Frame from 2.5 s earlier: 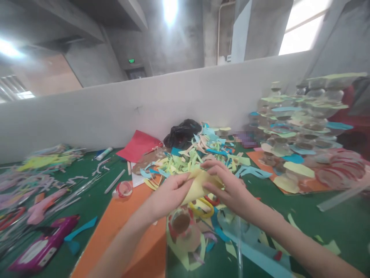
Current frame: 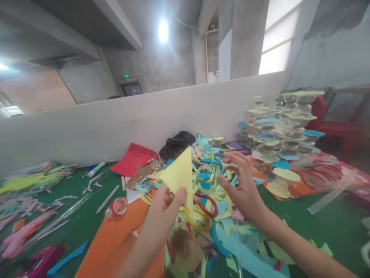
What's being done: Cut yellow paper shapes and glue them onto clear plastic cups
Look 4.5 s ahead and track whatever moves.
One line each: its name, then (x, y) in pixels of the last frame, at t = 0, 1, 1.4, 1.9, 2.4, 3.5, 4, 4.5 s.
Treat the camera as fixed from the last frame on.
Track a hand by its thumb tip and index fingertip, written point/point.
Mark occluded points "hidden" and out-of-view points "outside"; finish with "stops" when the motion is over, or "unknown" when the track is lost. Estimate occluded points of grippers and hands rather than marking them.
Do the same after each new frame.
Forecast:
yellow paper sheet: (180, 176) (200, 184) (198, 196) (199, 185) (204, 192) (203, 189) (201, 186) (199, 187)
left hand: (188, 186)/(186, 182) (196, 195)/(198, 205) (193, 191)/(197, 189) (196, 197)/(196, 207) (197, 203)/(191, 216) (195, 198)/(188, 214) (195, 196)/(185, 211) (194, 194)/(187, 210)
right hand: (222, 173)/(222, 158) (206, 191)/(206, 198) (210, 198)/(200, 192) (204, 190)/(203, 195) (205, 194)/(200, 194) (198, 206)/(200, 210) (204, 198)/(201, 205) (203, 201)/(208, 200)

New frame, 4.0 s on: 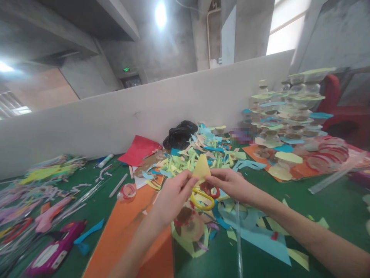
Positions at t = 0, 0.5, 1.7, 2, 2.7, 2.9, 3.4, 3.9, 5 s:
yellow paper sheet: (202, 168) (199, 168) (201, 169) (200, 168) (204, 172) (205, 171) (174, 159) (165, 153) (161, 147)
yellow-handled scissors: (200, 199) (200, 199) (200, 199) (200, 199) (200, 199) (200, 199) (200, 199) (194, 190) (197, 183)
left hand: (196, 177)/(187, 190) (195, 175)/(189, 189) (195, 177)/(189, 191) (195, 177)/(189, 190) (198, 180)/(191, 192) (197, 180)/(193, 189) (169, 164)/(169, 171) (162, 158)/(162, 164) (163, 160)/(163, 161)
right hand: (204, 178)/(202, 186) (203, 180)/(209, 180) (206, 177)/(211, 176) (206, 174)/(207, 168) (205, 175)/(210, 185) (205, 176)/(207, 184) (201, 194)/(206, 190) (207, 186)/(207, 186) (190, 193)/(202, 188)

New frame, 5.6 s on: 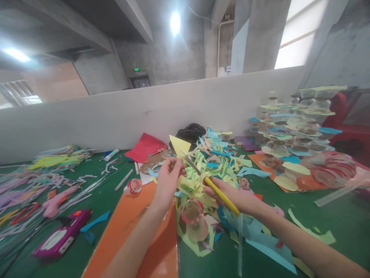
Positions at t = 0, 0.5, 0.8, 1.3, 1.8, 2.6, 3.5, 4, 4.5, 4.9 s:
yellow paper sheet: (180, 147) (184, 149) (184, 149) (184, 151) (188, 153) (192, 158) (191, 160) (193, 162) (177, 161) (184, 160)
yellow-handled scissors: (209, 182) (209, 182) (209, 183) (210, 183) (211, 183) hidden (211, 184) (211, 184) (217, 172) (224, 171)
left hand: (184, 158)/(182, 164) (186, 160)/(184, 167) (188, 160)/(184, 168) (191, 162)/(187, 170) (193, 165)/(187, 173) (193, 166)/(187, 178) (192, 165)/(187, 174) (194, 166)/(191, 174) (181, 163)/(176, 163) (191, 159)/(192, 160)

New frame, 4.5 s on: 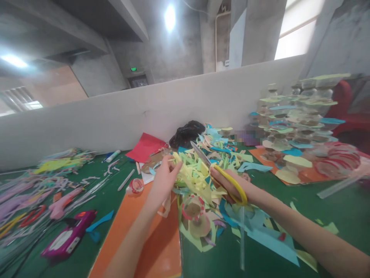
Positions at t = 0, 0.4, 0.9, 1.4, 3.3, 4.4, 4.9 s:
yellow paper sheet: (176, 159) (184, 158) (197, 156) (162, 153) (170, 161) stops
yellow-handled scissors: (217, 169) (224, 167) (225, 160) (207, 175) (203, 176) stops
pink hot glue gun: (266, 200) (266, 200) (266, 200) (266, 200) (246, 201) hidden hidden
left hand: (181, 161)/(176, 161) (191, 157)/(192, 158) (200, 157)/(193, 158) (162, 152)/(159, 158) (174, 160)/(169, 167) stops
right hand: (209, 169)/(224, 190) (213, 171)/(230, 182) (215, 164)/(229, 177) (201, 170)/(203, 168) (235, 215)/(218, 203) unknown

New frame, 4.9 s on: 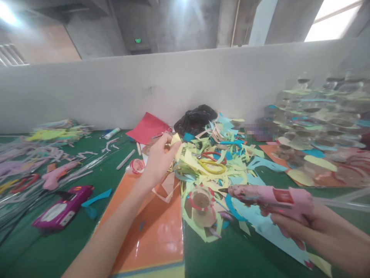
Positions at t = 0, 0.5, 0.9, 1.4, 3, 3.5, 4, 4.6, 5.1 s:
yellow paper sheet: (176, 143) (175, 143) (175, 142) (175, 142) (171, 144) (171, 145) (189, 152) (206, 170) (201, 198)
pink hot glue gun: hidden (235, 182) (234, 181) (243, 181) hidden (277, 206) (273, 185) stops
left hand: (179, 143)/(174, 149) (178, 143)/(172, 149) (178, 143)/(171, 150) (178, 143)/(171, 150) (174, 144)/(169, 150) (174, 143)/(171, 147) (190, 151)/(185, 156) (195, 156)/(184, 172) (186, 185)/(175, 203)

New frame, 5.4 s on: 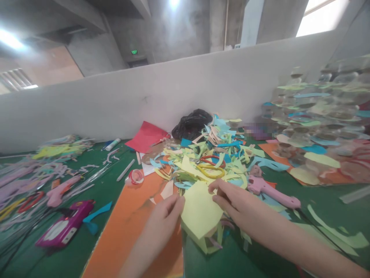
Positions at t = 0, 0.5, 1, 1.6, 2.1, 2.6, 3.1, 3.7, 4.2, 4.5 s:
yellow paper sheet: (201, 208) (189, 217) (192, 212) (191, 212) (198, 209) (202, 205) (185, 181) (181, 158) (181, 160) (184, 161)
yellow-handled scissors: (209, 170) (209, 170) (209, 170) (209, 170) (209, 170) (209, 170) (206, 172) (220, 158) (218, 174) (218, 174)
left hand: (186, 195)/(179, 214) (168, 193)/(174, 202) (165, 193)/(169, 209) (163, 192)/(169, 209) (178, 190)/(178, 188) (197, 196)/(190, 188) (183, 179)/(176, 173) (182, 161)/(174, 155) (183, 162)/(174, 154) (187, 163)/(178, 155)
right hand: (217, 196)/(211, 199) (186, 264)/(181, 201) (184, 261)/(183, 207) (194, 262)/(193, 189) (239, 191)/(231, 188) (223, 169)/(220, 172) (211, 167)/(210, 164) (211, 166)/(218, 172) (216, 186)/(216, 190) (215, 184)/(218, 191)

